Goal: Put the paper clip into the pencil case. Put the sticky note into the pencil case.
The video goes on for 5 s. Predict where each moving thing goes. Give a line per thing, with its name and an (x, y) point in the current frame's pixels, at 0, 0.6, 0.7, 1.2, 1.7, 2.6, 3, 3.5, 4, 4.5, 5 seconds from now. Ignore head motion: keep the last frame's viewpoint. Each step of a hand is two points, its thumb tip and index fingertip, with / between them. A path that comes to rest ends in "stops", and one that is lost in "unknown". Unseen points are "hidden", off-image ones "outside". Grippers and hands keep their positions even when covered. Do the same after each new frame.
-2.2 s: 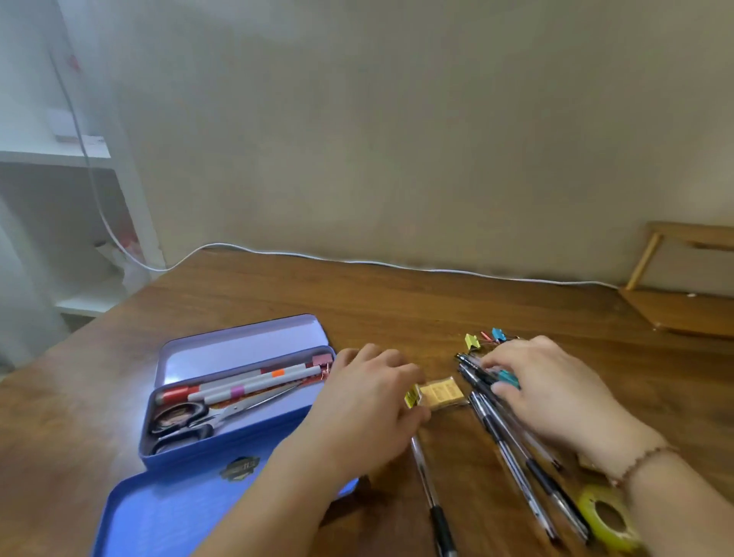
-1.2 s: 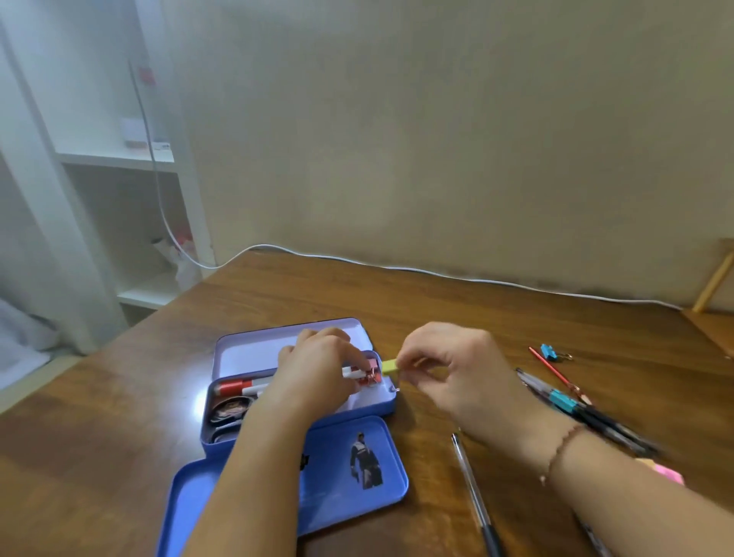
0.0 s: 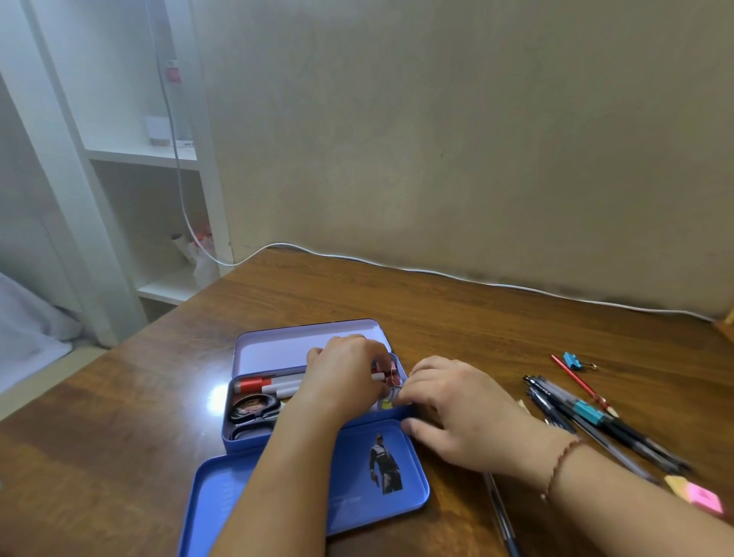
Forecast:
blue binder clip: (572, 361) (572, 361) (572, 361) (591, 368) (386, 373) (410, 383) stops
teal binder clip: (589, 412) (589, 412) (589, 412) (589, 412) (589, 412) (579, 408) (576, 406) (502, 386) (373, 389) (390, 395) (390, 395)
left hand: (389, 381)/(393, 361) (393, 381)/(398, 361) (395, 376)/(400, 361) (378, 429)/(373, 343) (382, 422)/(373, 344) (432, 383)/(427, 332) (512, 419)/(511, 385) (361, 367)/(366, 347) (339, 363)/(366, 343) (371, 418)/(368, 345) (406, 417)/(405, 345)
right hand: (397, 417)/(383, 396) (537, 326)/(508, 312) (583, 348)/(545, 326) (588, 362)/(583, 359) (385, 359)/(394, 369) (496, 337)/(498, 344) (586, 399)/(588, 395) (521, 395)/(521, 395) (371, 373)/(375, 379) (465, 355)/(465, 360) (620, 464)/(641, 477)

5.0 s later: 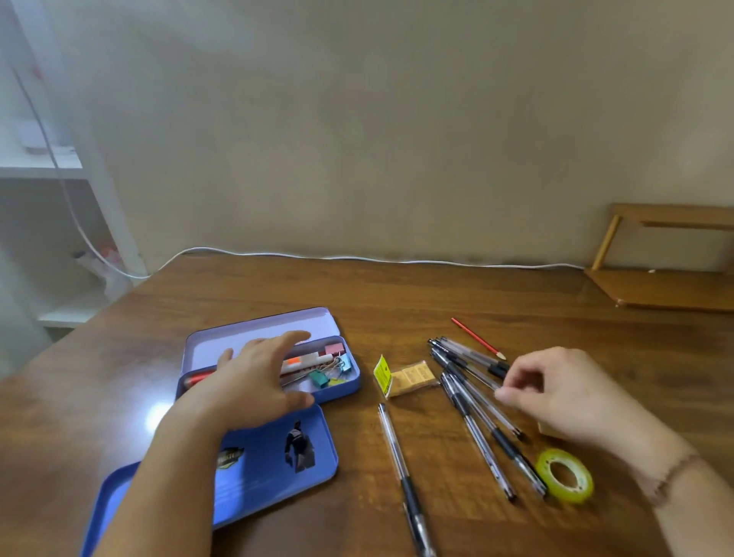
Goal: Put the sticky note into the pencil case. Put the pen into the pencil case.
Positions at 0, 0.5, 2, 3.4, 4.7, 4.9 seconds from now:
yellow sticky note pack: (406, 378) (406, 378) (390, 399) (268, 396) stops
blue pencil case tray: (224, 473) (224, 473) (224, 473) (311, 519) (422, 476) (421, 482)
black gel pen: (405, 479) (405, 479) (405, 479) (423, 422) (389, 442) (391, 444)
black gel pen with barcode label: (477, 436) (477, 436) (477, 436) (477, 436) (477, 436) (505, 431)
left hand: (315, 394)/(311, 327) (407, 451)/(423, 442) (386, 400)/(394, 402) outside/(271, 458) (353, 449)/(360, 447) (353, 452)/(364, 453)
right hand: (490, 395)/(504, 402) (558, 407)/(555, 400) (398, 415)/(388, 399) (424, 437)/(447, 438) (525, 469)/(536, 461) (529, 496)/(550, 473)

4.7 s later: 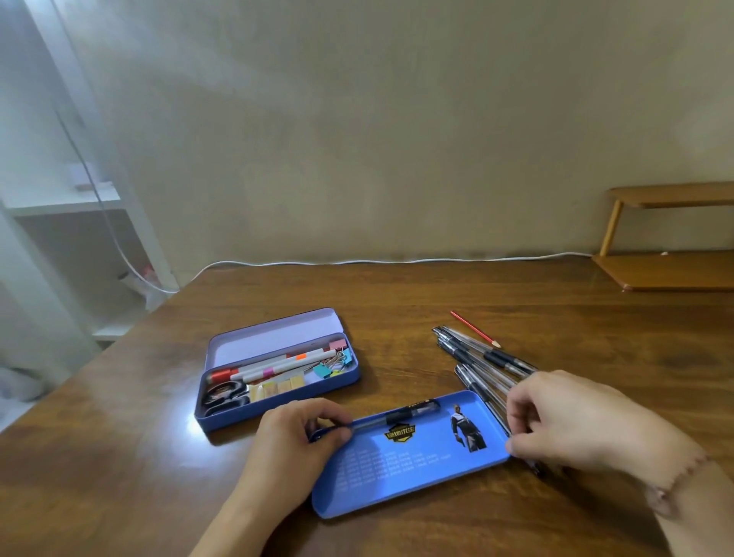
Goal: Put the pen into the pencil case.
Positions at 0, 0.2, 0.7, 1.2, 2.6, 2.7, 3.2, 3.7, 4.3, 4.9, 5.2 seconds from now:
blue pencil case tray: (411, 453) (398, 463) stops
black gel pen with barcode label: (491, 408) (494, 414) (392, 413) (376, 428) stops
black gel pen: (501, 402) (501, 402) hidden hidden hidden hidden (509, 421) (412, 413) (380, 441) stops
black gel pen: (476, 370) (476, 370) (476, 370) (476, 370) (476, 370) (476, 370) (476, 370) (476, 370) (476, 370) (378, 450) (373, 456)
left hand: (350, 431)/(355, 427) (351, 434)/(358, 433) (321, 402)/(339, 393) (356, 438)/(356, 429) (359, 444)/(357, 438) (358, 445)/(356, 442) (352, 438)/(352, 438) (351, 434)/(354, 434) (362, 443)/(353, 434) (293, 386)/(308, 385) (362, 462)/(354, 440)
right hand: (506, 445)/(518, 438) (508, 468)/(530, 448) (447, 413)/(456, 407) (418, 423)/(424, 411) (429, 394)/(427, 391) (455, 373)/(448, 368) (484, 405)/(508, 409) (429, 410)/(418, 404) (444, 379)/(443, 373) (434, 433)/(440, 428) (411, 445)/(412, 430)

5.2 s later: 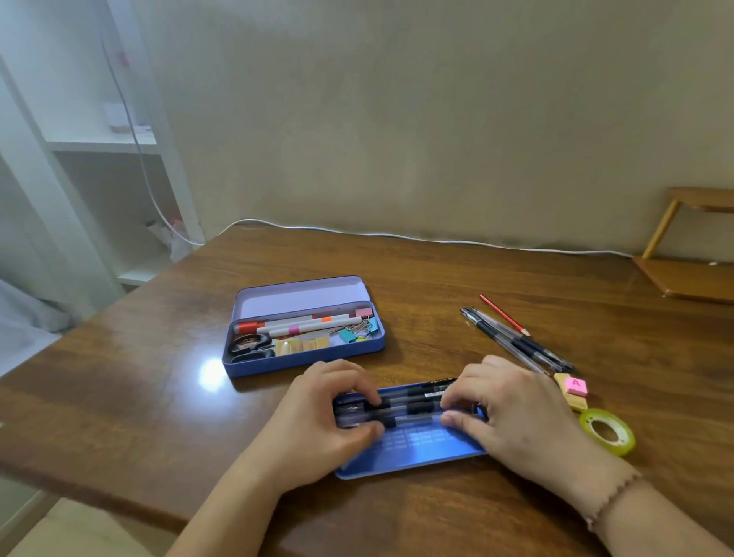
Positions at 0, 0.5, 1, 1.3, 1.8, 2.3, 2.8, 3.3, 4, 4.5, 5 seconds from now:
black gel pen: (505, 341) (507, 343) (362, 365) (388, 422) (398, 392) (411, 426) (408, 425) stops
black gel pen: (520, 345) (520, 345) (520, 345) (520, 345) (520, 345) (520, 345) (519, 342) (492, 337) (414, 404) (400, 431) (405, 431)
left hand: (385, 426)/(379, 404) (378, 410)/(378, 399) (369, 371)/(381, 351) (379, 443)/(391, 457) (377, 394)/(380, 376) (399, 447)/(398, 428) (390, 418)/(388, 409) (368, 369)/(374, 378) (402, 407)/(409, 407) (398, 447)/(394, 431) (393, 421)/(388, 417)
right hand: (435, 415)/(437, 402) (522, 358)/(536, 358) (383, 432)/(400, 414) (401, 411)/(385, 381) (440, 420)/(430, 391) (443, 421)/(443, 402) (540, 356)/(552, 348) (542, 332)/(536, 336) (471, 383)/(460, 361) (435, 439)/(429, 439) (558, 352)/(565, 348)

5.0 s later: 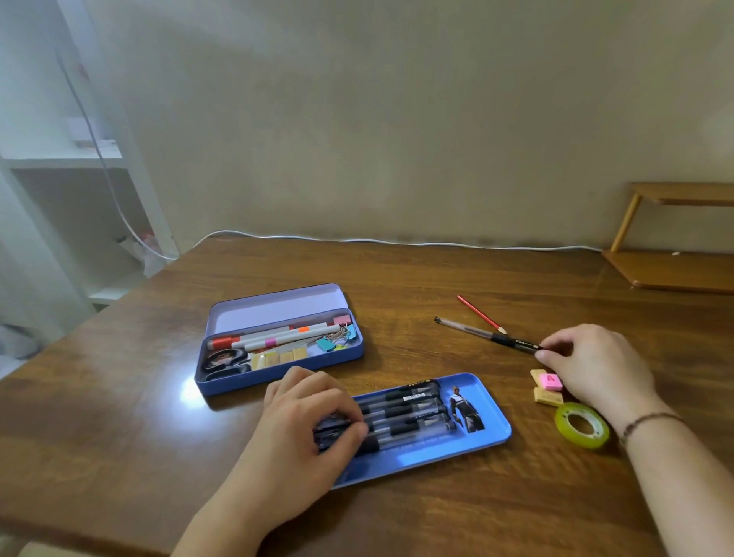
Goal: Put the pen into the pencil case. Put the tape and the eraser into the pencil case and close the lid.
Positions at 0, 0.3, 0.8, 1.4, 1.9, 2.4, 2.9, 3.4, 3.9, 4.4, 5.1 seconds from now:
black gel pen: (493, 336) (438, 351) (394, 451) (391, 453) stops
short red pencil: (482, 315) (482, 315) (482, 315) (477, 320) (409, 407) (394, 469) stops
yellow-green tape roll: (581, 425) (581, 425) (581, 425) (581, 425) (581, 425) (581, 425) (570, 422) (468, 405) stops
pink eraser: (550, 381) (550, 381) (550, 381) (550, 381) (550, 381) (550, 381) (550, 381) (559, 377) (566, 374) (574, 377) (588, 384)
tan eraser: (548, 397) (548, 397) (548, 397) (548, 397) (548, 397) (548, 397) (548, 397) (548, 397) (548, 397) (546, 398) (473, 433)
left hand: (371, 430)/(367, 427) (300, 379)/(313, 373) (379, 460)/(369, 444) (370, 446)/(370, 434) (322, 393)/(333, 381) (392, 482)/(391, 396) (389, 490)/(392, 397) stops
right hand: (535, 349)/(542, 344) (497, 335)/(497, 345) (455, 430)/(465, 426) (488, 345)/(491, 335) (454, 405)/(450, 393) (487, 361)/(503, 355) (555, 448)/(568, 405) (489, 416)/(470, 353) (559, 379)/(558, 363) (531, 396)/(545, 380) (473, 447)/(486, 435)

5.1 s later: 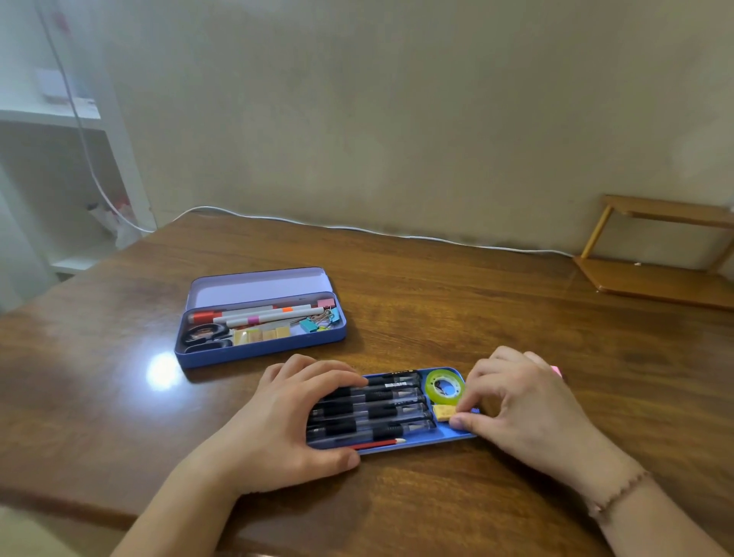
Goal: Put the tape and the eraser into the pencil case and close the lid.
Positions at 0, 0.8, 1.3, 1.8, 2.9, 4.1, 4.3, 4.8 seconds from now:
blue pencil case tray: (383, 412) (383, 412) (383, 412) (383, 412) (383, 412) (350, 388) (292, 340) (264, 318)
pink eraser: (556, 371) (556, 371) (556, 371) (556, 371) (449, 427) (419, 399) stops
tan eraser: (504, 376) (498, 386) (467, 414) (470, 421) hidden (432, 388) stops
left hand: (365, 459)/(373, 379) (364, 460)/(373, 381) (364, 459)/(372, 381) (364, 460)/(373, 382) (364, 460)/(371, 382) (280, 444)/(278, 323) (222, 389)/(222, 287) (201, 348)/(198, 267)
right hand: (445, 426)/(457, 416) (489, 379)/(476, 355) (469, 436)/(465, 424) (457, 447)/(446, 427) (451, 441)/(449, 433) (424, 420)/(418, 307) (357, 361)/(357, 275) (319, 328)/(319, 265)

